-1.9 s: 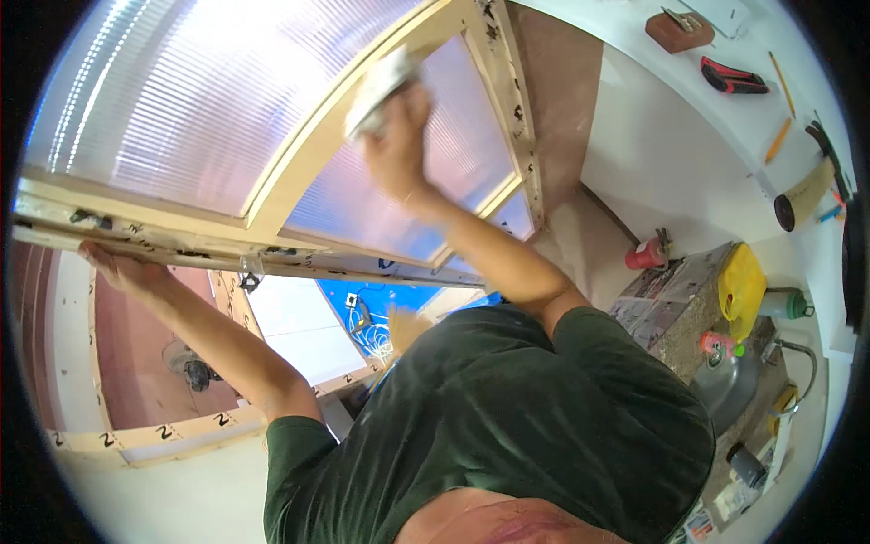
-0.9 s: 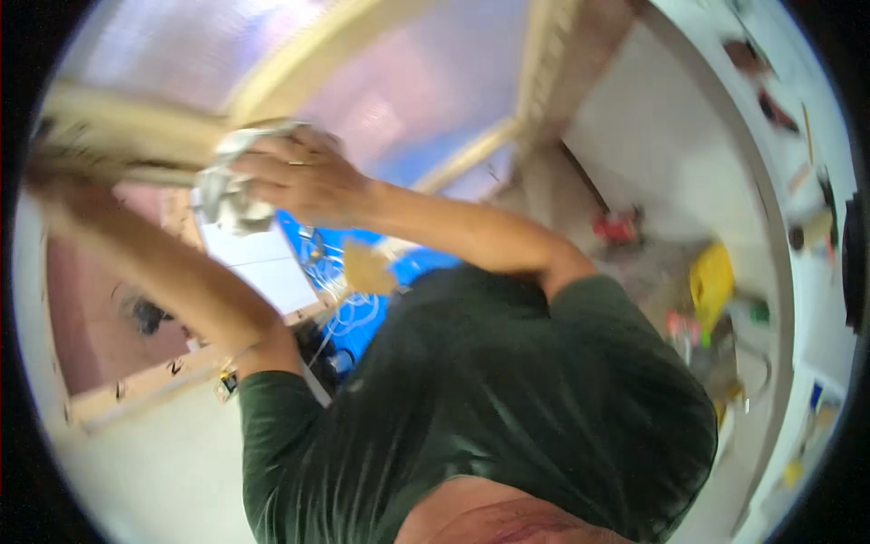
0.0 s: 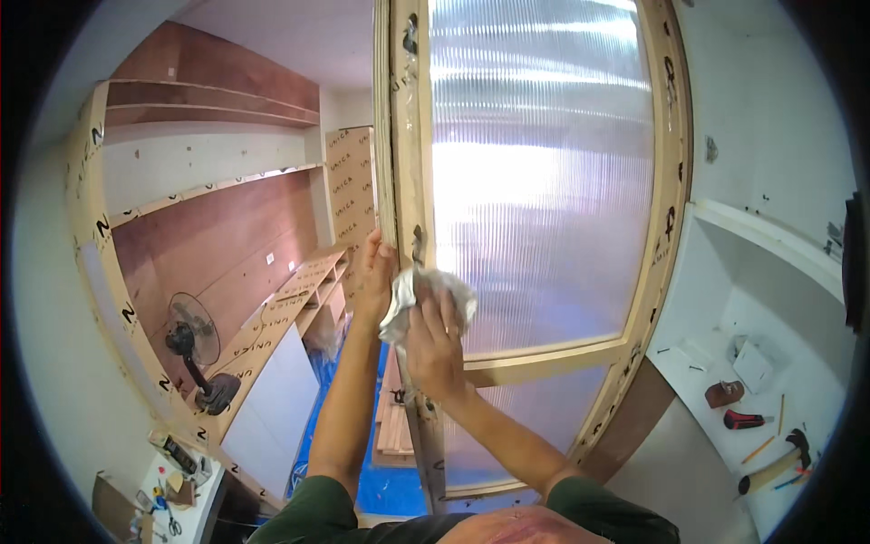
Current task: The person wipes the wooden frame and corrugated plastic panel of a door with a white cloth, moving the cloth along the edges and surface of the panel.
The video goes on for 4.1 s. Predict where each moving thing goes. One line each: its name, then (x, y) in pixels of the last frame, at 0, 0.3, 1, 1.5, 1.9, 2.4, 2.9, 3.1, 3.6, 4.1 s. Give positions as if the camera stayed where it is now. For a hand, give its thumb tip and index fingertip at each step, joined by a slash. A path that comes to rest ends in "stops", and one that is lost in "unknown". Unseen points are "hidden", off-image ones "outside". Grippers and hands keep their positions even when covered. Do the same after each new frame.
white cloth: (424, 299) (411, 73) outside outside outside outside outside outside hidden hidden
right hand: (412, 326)/(418, 298) (396, 105)/(397, 78) outside outside outside outside outside outside outside outside

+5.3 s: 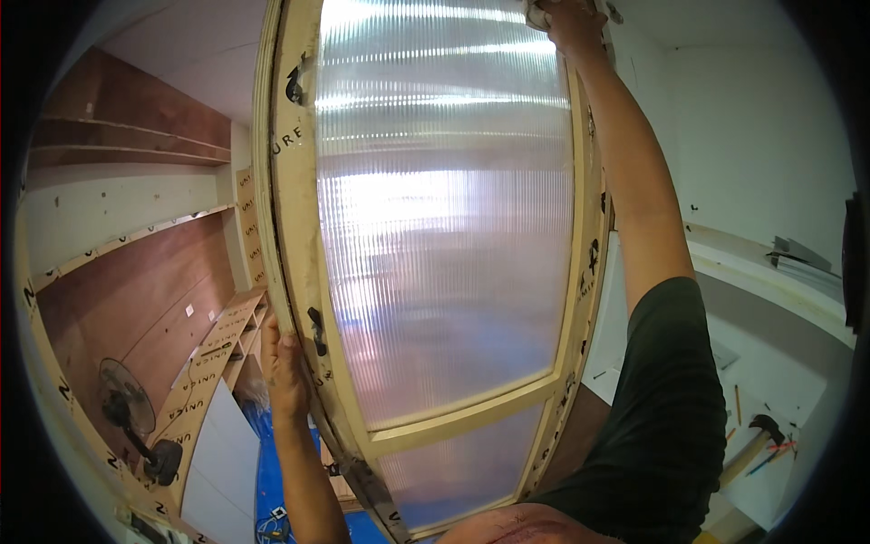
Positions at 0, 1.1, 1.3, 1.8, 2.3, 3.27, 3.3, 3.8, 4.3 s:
white cloth: (538, 15) outside outside outside (497, 8) (335, 84) (326, 110) (369, 15) (326, 304)
left hand: (283, 331)/(288, 310) (278, 332)/(285, 310) (281, 333)/(285, 311) (282, 331)/(288, 313) (286, 332)/(290, 313) (286, 330)/(290, 314) (285, 330)/(289, 314) (295, 326)/(290, 305) (308, 301)/(285, 280)
right hand: (542, 15)/(537, 2) outside outside outside (490, 1)/(512, 4) (333, 89)/(327, 72) (334, 108)/(327, 89) (371, 13)/outside (335, 192)/(317, 164)

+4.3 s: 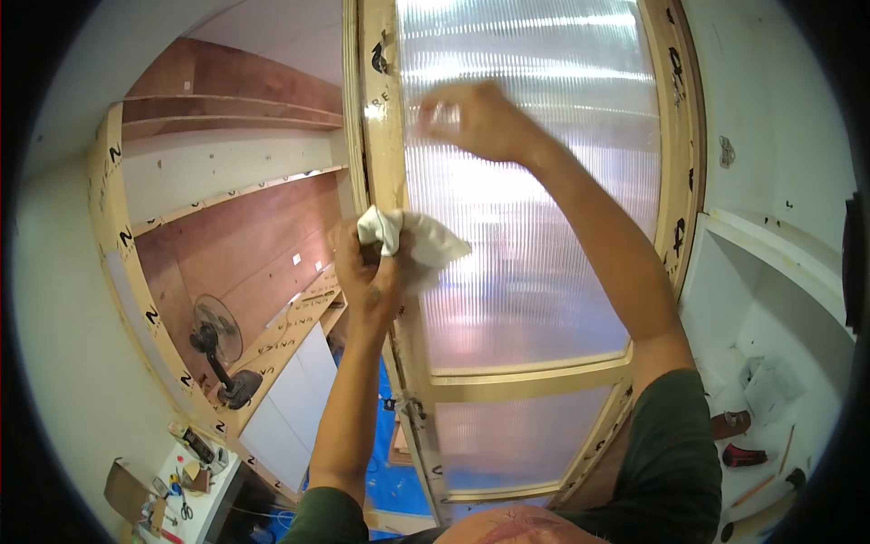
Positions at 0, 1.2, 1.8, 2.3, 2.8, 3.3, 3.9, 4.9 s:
white cloth: (415, 242) (424, 244) (426, 241) (427, 241) (426, 243) (426, 243) (427, 244) (518, 119)
left hand: (399, 238)/(380, 218) (407, 243)/(391, 226) (406, 243)/(395, 221) (410, 240)/(393, 226) (412, 238)/(394, 225) (408, 242)/(395, 225) (411, 241)/(395, 227) (449, 270)/(427, 225)
right hand: (425, 143)/(411, 120) (418, 25)/(424, 20) (426, 99)/(419, 78) (439, 92)/(429, 72) (437, 100)/(421, 73) (436, 82)/(433, 67) (421, 66)/(426, 66) (525, 134)/(511, 105)

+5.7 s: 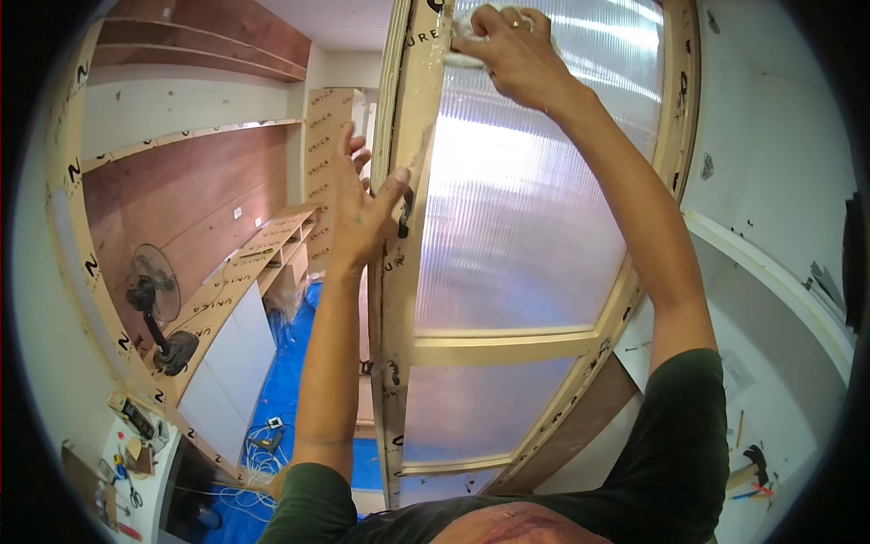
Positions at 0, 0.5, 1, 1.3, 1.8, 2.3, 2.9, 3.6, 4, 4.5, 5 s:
white cloth: (470, 44) (479, 11) (479, 42) (476, 49) (480, 21) (477, 45) (477, 26) (479, 44) (475, 51) (474, 16) (474, 20)
left hand: (402, 168)/(360, 130) (409, 168)/(383, 138) (400, 167)/(379, 141) (398, 168)/(380, 142) (400, 167)/(381, 143) (397, 170)/(375, 139) (399, 171)/(377, 141) stops
right hand: (496, 36)/(458, 35) (507, 16)/(465, 9) (504, 46)/(455, 31) (500, 59)/(457, 35) (501, 51)/(458, 29) (498, 64)/(458, 36) (497, 53)/(461, 23) (496, 63)/(461, 32) (495, 65)/(455, 39) (504, 33)/(467, 9) (504, 29)/(462, 10)

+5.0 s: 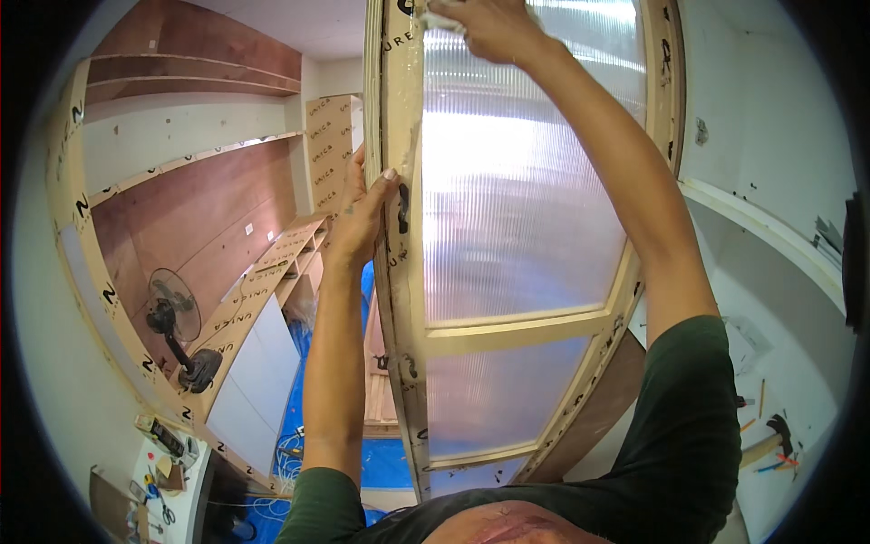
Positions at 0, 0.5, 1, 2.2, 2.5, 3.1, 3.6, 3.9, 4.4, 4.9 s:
white cloth: (446, 19) (444, 32) (434, 40) (443, 72) (444, 89) (449, 158) (453, 143) (451, 145) (458, 181) (464, 161)
right hand: (475, 23)/(433, 11) (469, 42)/(423, 27) (474, 31)/(426, 26) (470, 82)/(428, 74) (481, 101)/(427, 95) (475, 158)/(428, 167) (477, 157)/(435, 153) (479, 162)/(429, 162) (472, 182)/(426, 188) (487, 187)/(437, 179)

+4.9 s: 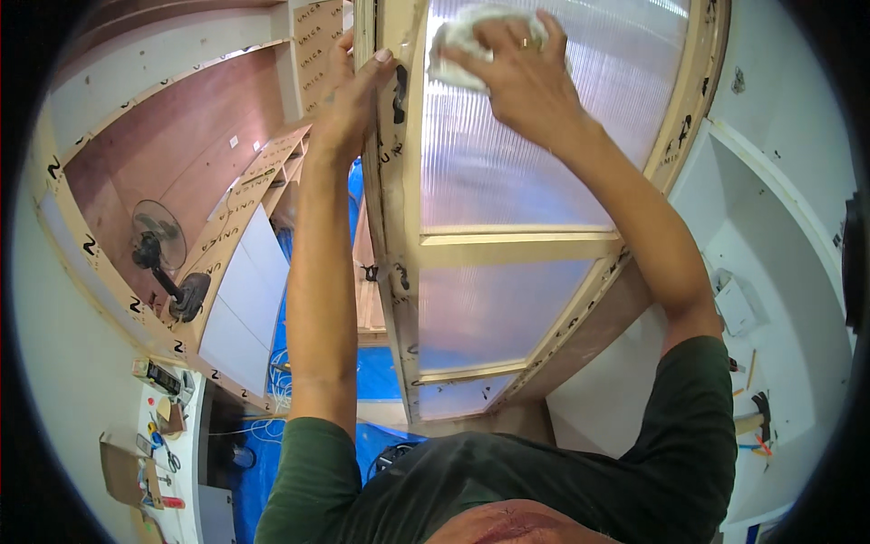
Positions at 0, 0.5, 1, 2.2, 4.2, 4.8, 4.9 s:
white cloth: (478, 48) (468, 82) (468, 63) (503, 90) (468, 33) (460, 59) (456, 93)
left hand: (385, 53)/(368, 35) (384, 52)/(371, 33) (385, 53)/(369, 33) (389, 55)/(369, 35) (390, 49)/(377, 34) (334, 44)/(389, 40) (334, 44)/(390, 40)
right hand: (504, 79)/(444, 65) (474, 107)/(436, 76) (471, 104)/(437, 69) (506, 63)/(501, 52) outside/(460, 0) (442, 23)/(469, 16) (436, 64)/(461, 53)

